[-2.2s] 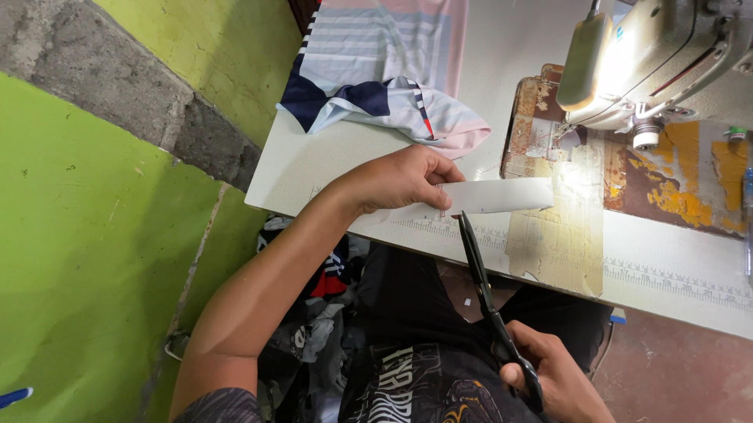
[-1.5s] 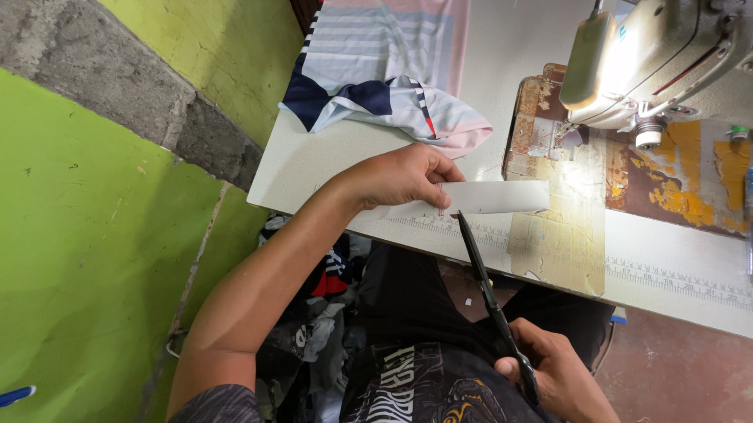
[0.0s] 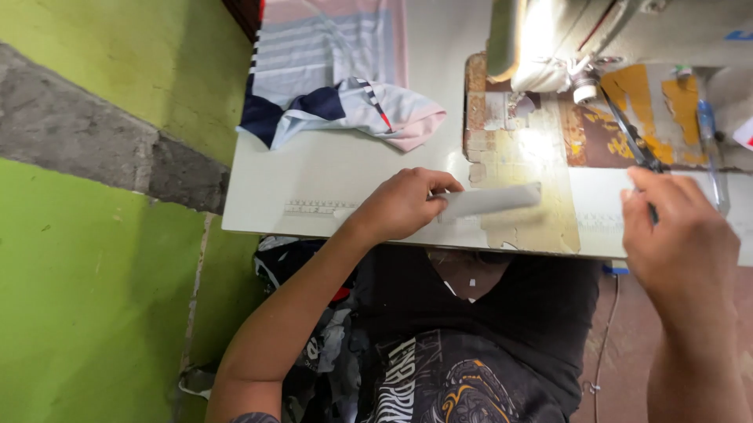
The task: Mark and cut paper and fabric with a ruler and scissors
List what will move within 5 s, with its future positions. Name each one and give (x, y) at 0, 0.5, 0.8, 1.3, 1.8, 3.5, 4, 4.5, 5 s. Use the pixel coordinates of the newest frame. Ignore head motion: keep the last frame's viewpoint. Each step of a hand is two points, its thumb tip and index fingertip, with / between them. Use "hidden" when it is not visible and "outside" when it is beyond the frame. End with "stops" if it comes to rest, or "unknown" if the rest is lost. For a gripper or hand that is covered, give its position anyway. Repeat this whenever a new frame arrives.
black scissors: (644, 155) (660, 168) (660, 168) (660, 168) (660, 168) (660, 168) (657, 157) (653, 165) (537, 315)
blue and clear pen: (711, 147) (722, 154) (686, 160) (585, 178) (524, 192) (734, 135) (722, 124) stops
long white paper strip: (459, 204) (446, 195) (449, 186) (450, 180) (446, 179) (448, 177) (452, 174) (453, 179) (457, 183)
left hand: (440, 199)/(460, 193) (420, 183)/(435, 166) (437, 196)/(440, 174) (454, 192)/(451, 171) (449, 185)/(450, 168) (394, 178)/(403, 163) (438, 184)/(433, 157) (452, 197)/(445, 177) (455, 202)/(452, 175)
right hand: (645, 193)/(644, 172) (714, 186)/(733, 192) unknown

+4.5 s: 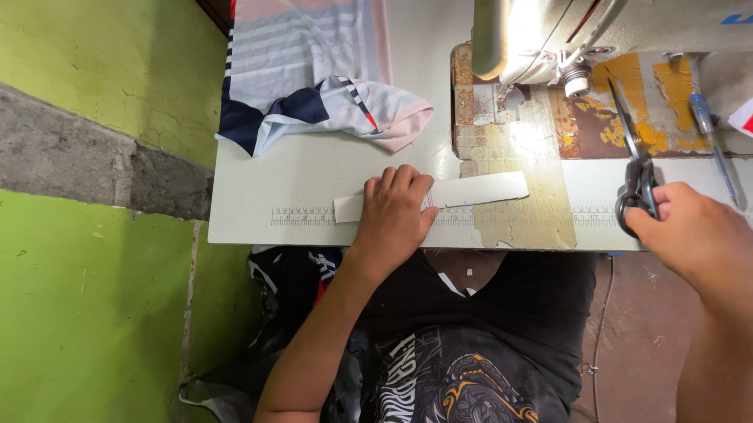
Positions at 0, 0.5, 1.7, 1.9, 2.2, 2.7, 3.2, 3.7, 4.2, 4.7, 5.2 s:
black scissors: (637, 167) (524, 329) (496, 293) (495, 293) (536, 279) (642, 140) (628, 134) stops
long white paper strip: (434, 194) (438, 200) (439, 214) (438, 214) (400, 214) (405, 201) (481, 230) (523, 228) (533, 247) (434, 188) (366, 71)
pale blue, pink and navy jersey fabric: (312, 71) (312, 71) (312, 71) (312, 71) (312, 71) (312, 71) (312, 71) (304, 60) (298, 79) (295, 127) (295, 127)
left hand: (434, 212)/(427, 192) (437, 218)/(432, 191) (438, 233)/(432, 210) (438, 234)/(431, 212) (432, 229)/(427, 205) (433, 217)/(434, 193) (482, 243)/(486, 215) (389, 107)/(397, 92) (377, 183)/(380, 185) (353, 174)/(346, 157) (307, 127)/(276, 106)
right hand: (635, 215)/(653, 205) (547, 374)/(519, 370) (497, 326)/(503, 334) (495, 326)/(503, 336) (533, 319)/(530, 320) (659, 172)/(669, 143) (528, 255)/(531, 216) (579, 225)/(567, 211) (592, 231)/(580, 230) (451, 140)/(436, 142) (362, 21)/(338, 28)

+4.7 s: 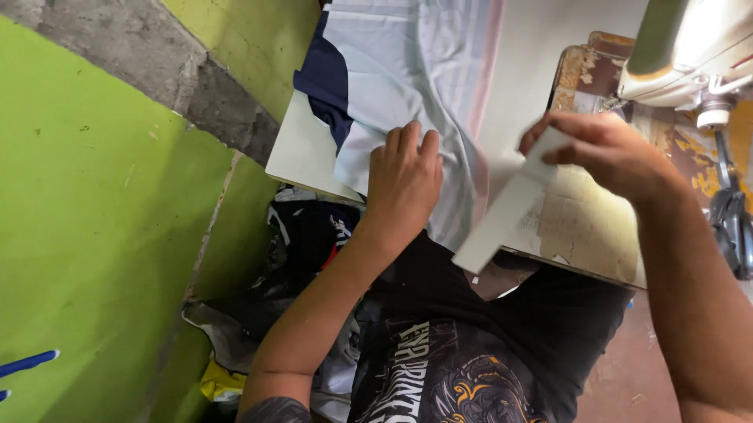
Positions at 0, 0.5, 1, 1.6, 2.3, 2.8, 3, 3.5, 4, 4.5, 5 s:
long white paper strip: (512, 202) (481, 61) (492, 56) (511, 262) (544, 315) (610, 282) (601, 278) (553, 165) (531, 243) (499, 183) (535, 170)
pale blue, pink and navy jersey fabric: (400, 100) (390, 97) (388, 80) (408, 98) (437, 178) (453, 181) (443, 182) stops
left hand: (433, 164)/(432, 144) (399, 101)/(371, 70) (412, 89)/(381, 54) (405, 32)/outside (403, 108)/(403, 68) (386, 127)/(372, 85) unknown
right hand: (549, 158)/(528, 155) (497, 5)/(464, 5) (523, 13)/(498, 8) (510, 244)/(519, 249) (568, 303)/(587, 317) (648, 233)/(629, 239) (645, 236)/(622, 224) (626, 185)/(620, 184) (578, 178)/(580, 195) (531, 239)/(547, 195) (592, 203)/(609, 160)

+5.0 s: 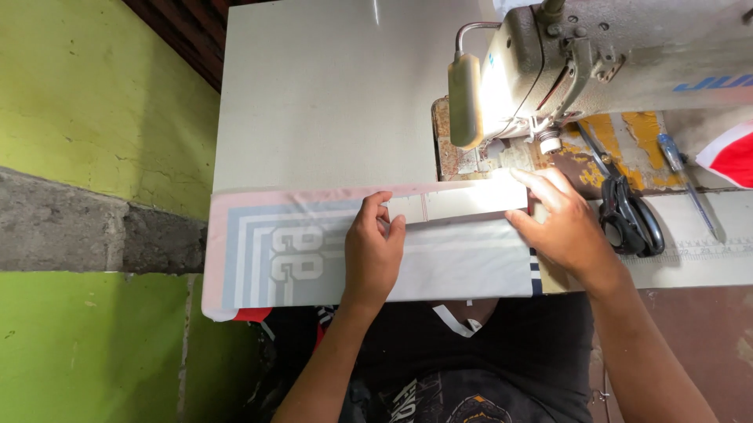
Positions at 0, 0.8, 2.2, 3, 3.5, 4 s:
long white paper strip: (456, 202) (445, 201) (403, 209) (396, 218) stops
pale blue, pink and navy jersey fabric: (371, 249) (350, 239) (300, 166) (293, 175) stops
left hand: (398, 219)/(390, 198) (286, 182)/(242, 164) (376, 164)/(372, 137) (413, 256)/(390, 202) stops
right hand: (514, 215)/(512, 174) (497, 248)/(499, 215) (420, 297)/(426, 259) (448, 284)/(439, 261) stops

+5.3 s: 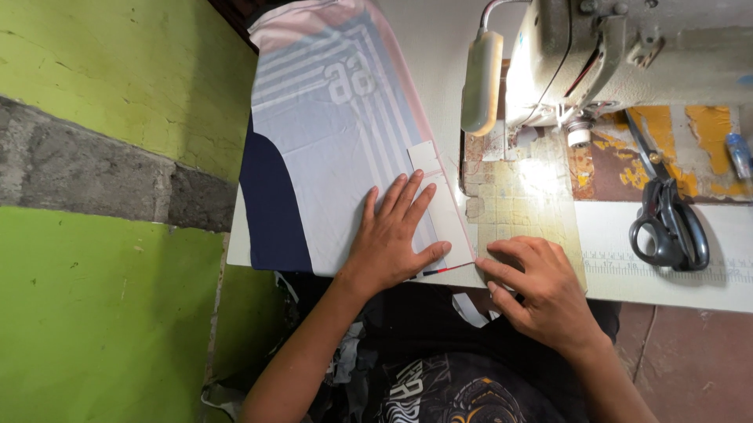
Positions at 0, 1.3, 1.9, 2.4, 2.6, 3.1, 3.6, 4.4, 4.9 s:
right hand: (492, 282)/(478, 261) (489, 285)/(472, 261) (491, 285)/(471, 260) (491, 285)/(471, 261) (490, 285)/(471, 261) (489, 285)/(470, 260) (489, 286)/(471, 263) (490, 285)/(477, 263) outside

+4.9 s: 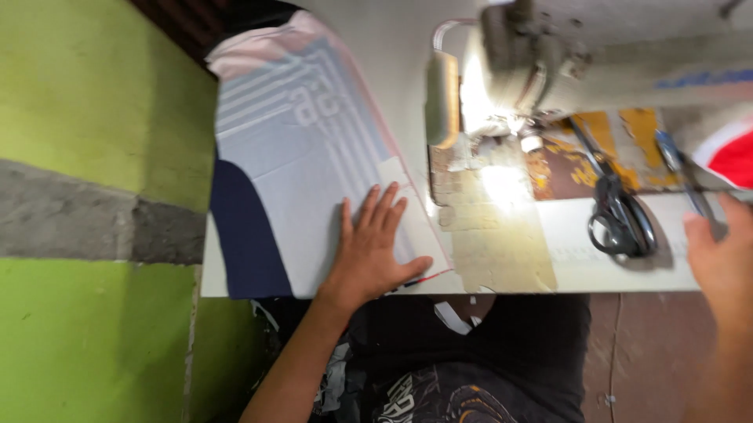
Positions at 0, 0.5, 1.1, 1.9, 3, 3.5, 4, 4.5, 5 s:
blue and clear pen: (686, 182) (599, 219) (514, 256) (441, 198) (439, 199) (440, 199) (438, 199) (438, 199) (432, 206)

